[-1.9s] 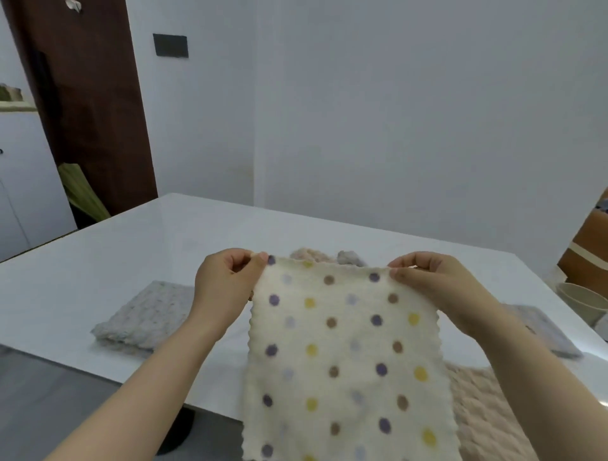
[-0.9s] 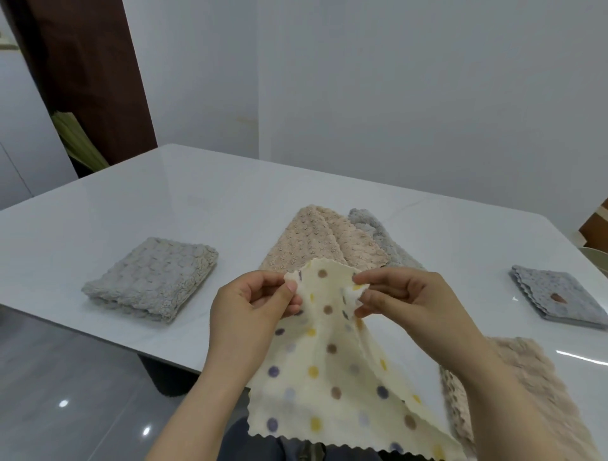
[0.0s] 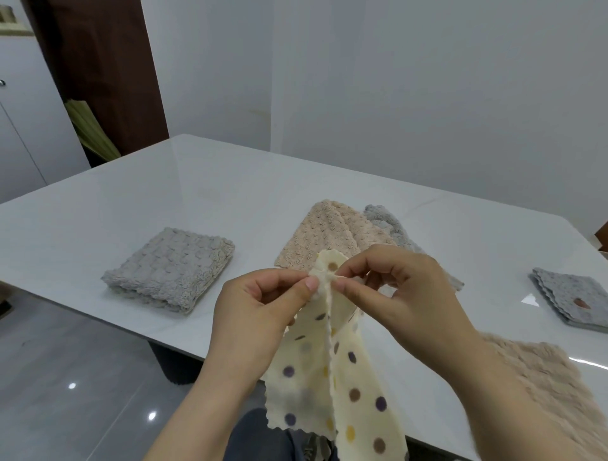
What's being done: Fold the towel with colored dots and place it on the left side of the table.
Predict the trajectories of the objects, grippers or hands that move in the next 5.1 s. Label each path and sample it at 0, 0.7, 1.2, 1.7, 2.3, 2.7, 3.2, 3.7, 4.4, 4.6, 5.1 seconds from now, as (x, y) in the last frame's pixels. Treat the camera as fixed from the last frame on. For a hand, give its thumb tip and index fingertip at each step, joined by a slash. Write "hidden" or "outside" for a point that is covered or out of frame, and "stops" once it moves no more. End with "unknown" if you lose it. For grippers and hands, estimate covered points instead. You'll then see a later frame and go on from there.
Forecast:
cream towel with colored dots: (340, 366) (341, 371) (340, 369) (308, 340) (321, 283) (331, 219) (328, 244) (334, 249) (309, 251) (313, 249) (329, 295)
left hand: (315, 278)/(320, 278) (325, 281)/(334, 279) (323, 278)/(332, 279) (295, 243)/(306, 248) (277, 179)/(285, 182) (275, 123)/(288, 128) (282, 125)/(295, 131) (291, 135)/(302, 142) (286, 123)/(296, 131) (267, 127)/(277, 133) (293, 226)/(293, 221)
right hand: (335, 282)/(339, 288) (334, 281)/(336, 289) (334, 279)/(337, 288) (374, 259)/(369, 258) (400, 203)/(384, 190) (426, 140)/(389, 136) (429, 158)/(398, 159) (428, 175)/(420, 154) (335, 275)/(324, 269) (345, 269)/(329, 270) (367, 242)/(351, 248)

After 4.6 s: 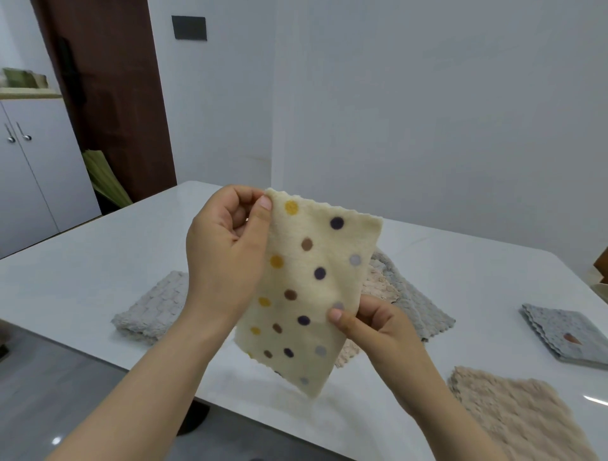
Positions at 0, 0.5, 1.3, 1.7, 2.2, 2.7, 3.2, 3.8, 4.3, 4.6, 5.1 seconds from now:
cream towel with colored dots: (304, 293) (318, 335) (307, 317) (300, 404) (299, 411) (317, 333) (290, 298) (307, 375) (303, 378) (328, 395) (314, 391)
left hand: (264, 194)/(272, 198) (285, 274)/(287, 267) (279, 279)/(279, 271) (263, 420)/(259, 422) (272, 411)/(248, 404) (288, 318)/(268, 306) (283, 248)/(256, 236) (333, 438)/(329, 412) (283, 406)/(286, 375) (284, 411)/(278, 380) (253, 389)/(263, 378)
right hand: (333, 310)/(320, 311) (351, 285)/(337, 291) (359, 286)/(354, 299) (336, 407)/(357, 441) (336, 396)/(347, 419) (362, 310)/(352, 309) (357, 268)/(349, 263) (409, 367)/(404, 351) (351, 382)/(344, 379) (398, 457)/(393, 438) (354, 435)/(349, 408)

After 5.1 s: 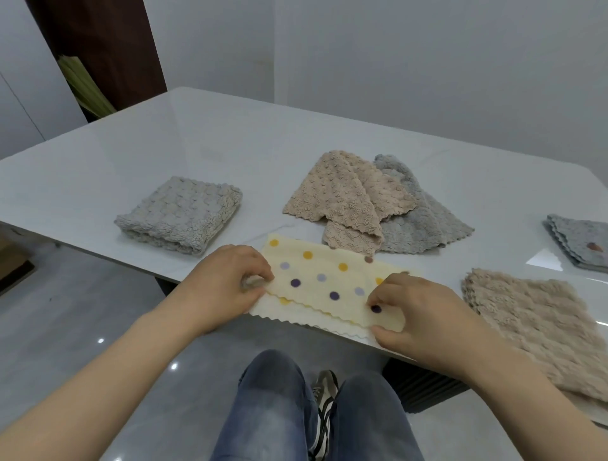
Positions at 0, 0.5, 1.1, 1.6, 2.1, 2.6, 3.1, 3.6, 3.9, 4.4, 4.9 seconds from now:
cream towel with colored dots: (328, 287) (326, 289) (326, 290) (333, 289) (337, 291) (348, 293) (349, 291) (343, 290) (324, 294) (314, 291) (313, 270)
left hand: (266, 285)/(276, 276) (264, 271)/(264, 276) (248, 305)/(245, 312) (284, 328)/(285, 313) (297, 338)/(296, 314) (327, 309)/(328, 301) (351, 316)/(351, 297) (278, 285)/(243, 288) (278, 294)/(242, 301) (235, 268)/(231, 267) (262, 211)/(262, 209)
right hand: (368, 323)/(362, 302) (384, 300)/(379, 298) (390, 330)/(377, 320) (403, 347)/(386, 339) (392, 332)/(401, 335) (390, 297)/(417, 258) (393, 265)/(405, 259) (337, 251)/(330, 242) (276, 251)/(273, 230) (272, 231)/(275, 224) (309, 172)/(312, 188)

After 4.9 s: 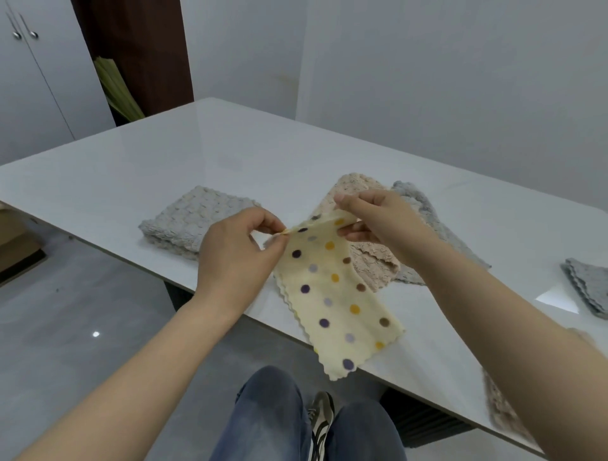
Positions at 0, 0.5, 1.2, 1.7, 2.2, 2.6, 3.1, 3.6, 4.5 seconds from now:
cream towel with colored dots: (331, 295) (362, 319) (351, 318) (353, 323) (342, 330) (329, 322) (349, 318) (344, 322) (210, 201)
left hand: (286, 232)/(287, 231) (336, 330)/(333, 333) (340, 367)/(338, 367) (355, 380)/(344, 375) (323, 333)/(318, 321) (313, 329)/(291, 311) (333, 292)/(312, 269) (331, 308)/(309, 300) (196, 192)/(197, 209)
right hand: (335, 198)/(335, 212) (384, 287)/(373, 274) (383, 307)/(384, 314) (386, 311)/(390, 316) (344, 311)/(329, 295) (336, 308)/(328, 271) (381, 308)/(394, 301) (373, 321)/(384, 312) (244, 201)/(239, 203)

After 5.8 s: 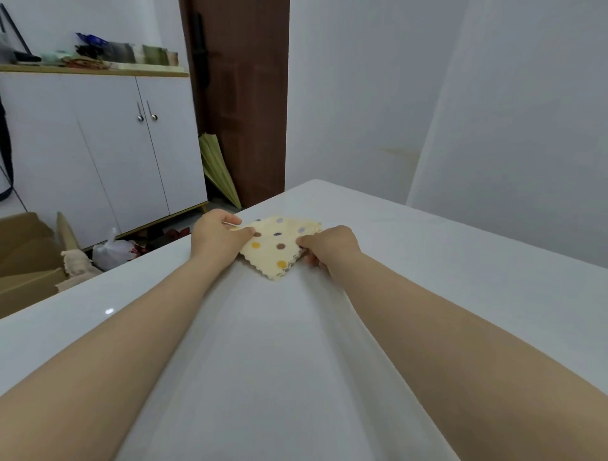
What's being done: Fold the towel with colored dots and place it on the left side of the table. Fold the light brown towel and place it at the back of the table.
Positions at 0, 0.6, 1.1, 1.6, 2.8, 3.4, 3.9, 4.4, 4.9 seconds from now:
cream towel with colored dots: (275, 243) (266, 240) (264, 241) stops
left hand: (255, 224)/(238, 220) (237, 222)/(229, 215) (232, 227)/(221, 221) (309, 306)/(301, 290) unknown
right hand: (297, 240)/(307, 249) (288, 236)/(294, 247) (293, 240)/(300, 253) (438, 367)/(428, 369) unknown

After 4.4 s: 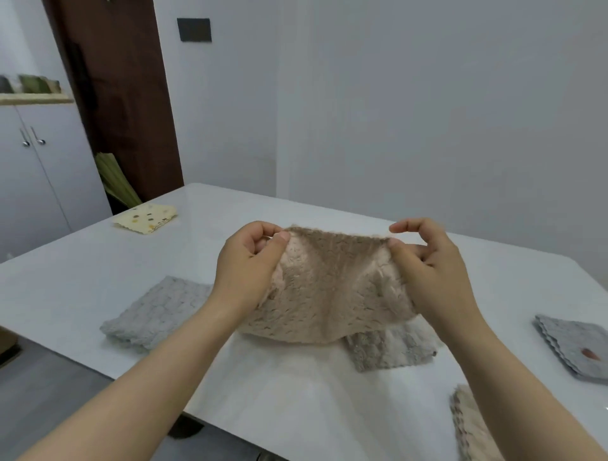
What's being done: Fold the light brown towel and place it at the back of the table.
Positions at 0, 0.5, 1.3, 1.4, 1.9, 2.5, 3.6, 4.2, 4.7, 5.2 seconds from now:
light brown textured towel: (333, 287) (315, 286) (312, 347) (311, 349) (320, 361) (326, 371) (326, 372) (312, 345) (326, 326) (323, 289)
left hand: (285, 230)/(288, 240) (270, 187)/(275, 198) (261, 302)/(258, 292) (267, 300)/(265, 293) (274, 308)/(278, 301) (298, 309)/(305, 308) (302, 313)/(310, 321) (260, 268)/(271, 274) (255, 230)/(267, 232) (243, 197)/(257, 200)
right hand: (397, 239)/(392, 230) (394, 201)/(376, 200) (355, 333)/(336, 294) (352, 333)/(335, 297) (335, 314)/(353, 323) (324, 308)/(321, 311) (323, 324)/(330, 325) (360, 316)/(374, 320) (382, 247)/(384, 243) (388, 217)/(387, 219)

